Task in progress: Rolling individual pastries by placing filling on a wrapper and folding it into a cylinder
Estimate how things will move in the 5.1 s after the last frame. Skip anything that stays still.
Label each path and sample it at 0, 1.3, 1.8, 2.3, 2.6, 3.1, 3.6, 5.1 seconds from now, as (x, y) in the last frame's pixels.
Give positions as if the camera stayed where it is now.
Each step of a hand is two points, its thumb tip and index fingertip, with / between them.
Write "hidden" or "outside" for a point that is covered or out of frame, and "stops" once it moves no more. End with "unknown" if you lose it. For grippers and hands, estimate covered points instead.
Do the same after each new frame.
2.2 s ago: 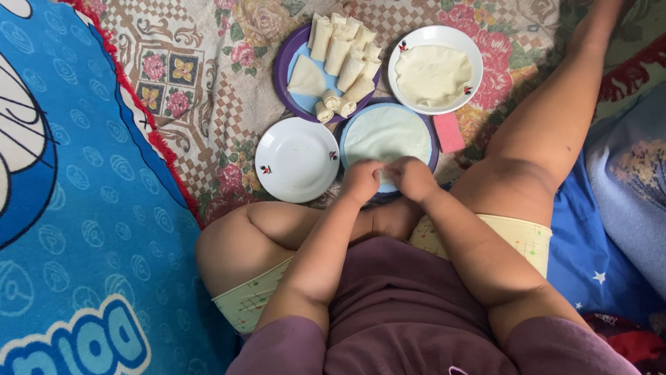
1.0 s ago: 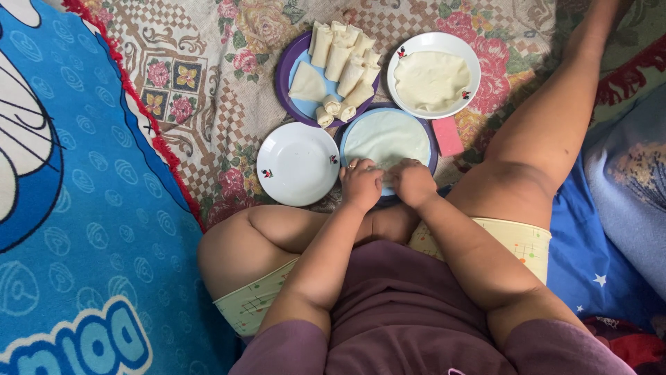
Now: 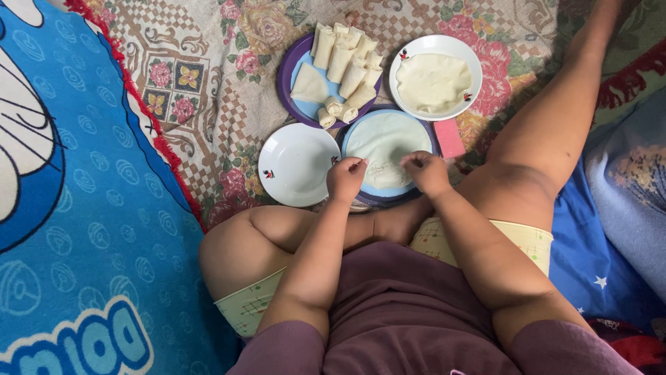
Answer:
left hand: (368, 163)/(364, 164) (361, 169)/(348, 157) (381, 166)/(373, 151) (387, 163)/(381, 147) (369, 167)/(368, 152) (380, 163)/(375, 142) (382, 156)/(380, 131) (387, 197)/(382, 169)
right hand: (405, 163)/(401, 160) (412, 165)/(416, 145) (398, 170)/(397, 149) (396, 170)/(396, 159) (408, 159)/(408, 153) (399, 156)/(399, 138) (384, 154)/(387, 129) (392, 187)/(392, 169)

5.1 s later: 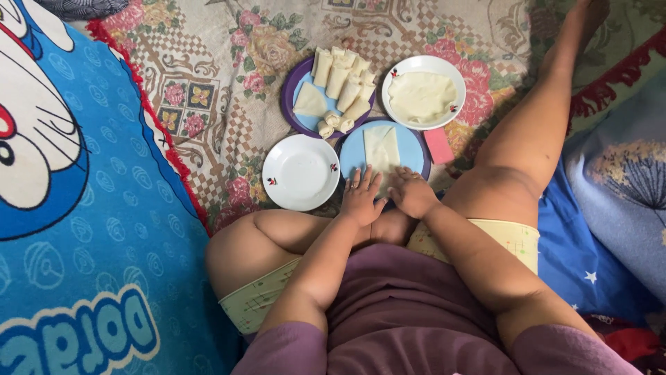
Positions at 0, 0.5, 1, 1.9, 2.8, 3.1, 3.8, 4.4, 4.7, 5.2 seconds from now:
left hand: (386, 199)/(380, 174) (385, 192)/(377, 165) (390, 176)/(378, 147) (380, 183)/(379, 175) (382, 197)/(387, 183) (373, 196)/(382, 179) (379, 203)/(381, 184) (381, 175)/(385, 174) (383, 175)/(381, 170) (384, 176)/(373, 170)
right hand: (390, 191)/(390, 175) (386, 180)/(390, 168) (384, 160)/(387, 145) (391, 184)/(385, 172) (398, 192)/(400, 182) (401, 191)/(398, 184) (397, 186)/(393, 180) (399, 178)/(397, 176) (397, 175)/(399, 177) (398, 172)/(402, 170)

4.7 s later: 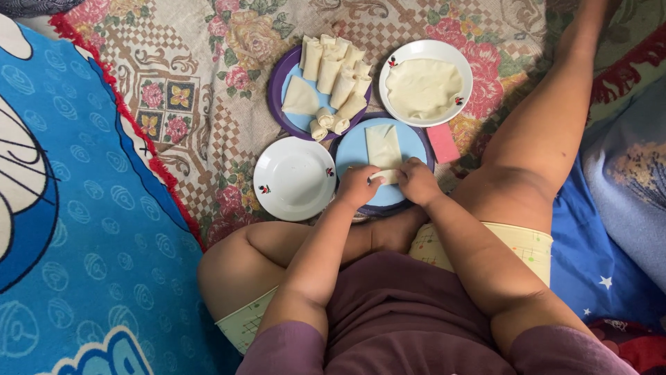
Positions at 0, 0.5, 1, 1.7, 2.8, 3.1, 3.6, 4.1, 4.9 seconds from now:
pale spring roll wrapper with filling: (384, 156) (383, 156) (384, 157) (382, 164) (378, 172) (377, 170) (379, 166) (378, 159) (374, 162)
left hand: (382, 175)/(379, 169) (383, 174)/(370, 168) (379, 183)/(375, 174) (371, 173)/(366, 168) (373, 186)/(373, 176) (374, 180)/(371, 169) (374, 172)/(372, 159) (376, 164)/(371, 146) (371, 158)/(360, 160)
right hand: (396, 173)/(399, 173) (398, 170)/(401, 167) (398, 185)/(398, 178) (394, 178)/(394, 173) (388, 181)/(390, 171) (384, 185)/(386, 170) (386, 176)/(388, 167) (383, 172)/(388, 153) (375, 172)/(381, 163)

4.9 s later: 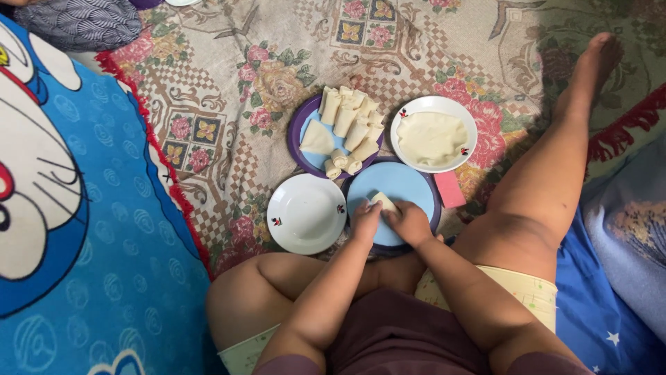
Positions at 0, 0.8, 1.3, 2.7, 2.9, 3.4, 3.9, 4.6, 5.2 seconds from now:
pale spring roll wrapper with filling: (383, 203) (381, 237) (391, 224) (382, 219) (383, 220) (386, 212) (391, 214) (404, 207) (402, 210)
left hand: (380, 200)/(369, 200) (392, 230)/(396, 219) (391, 234)/(389, 219) (383, 224)/(377, 208) (383, 221)/(382, 205) (394, 199)/(385, 195) (390, 193)/(388, 198) (385, 202)/(385, 194) (382, 240)/(384, 222)
right hand: (384, 212)/(390, 205) (389, 230)/(391, 212) (404, 223)/(402, 198) (391, 215)/(392, 209) (387, 231)/(384, 214) (381, 215)/(384, 210) (388, 208)/(391, 209) (411, 205)/(414, 193) (397, 225)/(395, 216)

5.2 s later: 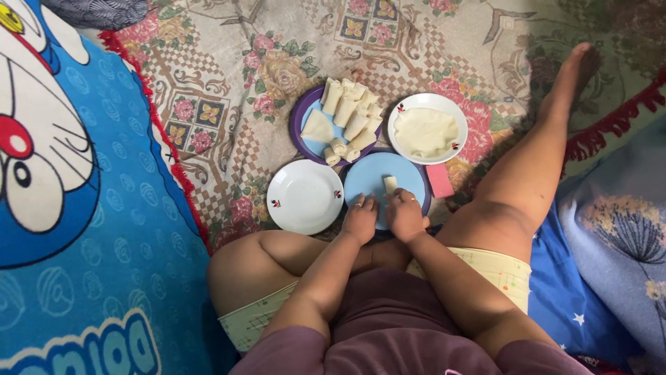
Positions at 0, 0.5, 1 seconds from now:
left hand: (374, 218)/(376, 202) (353, 187)/(352, 193) (332, 149)/(332, 153)
right hand: (388, 204)/(387, 196) (358, 190)/(359, 189) (349, 151)/(354, 147)

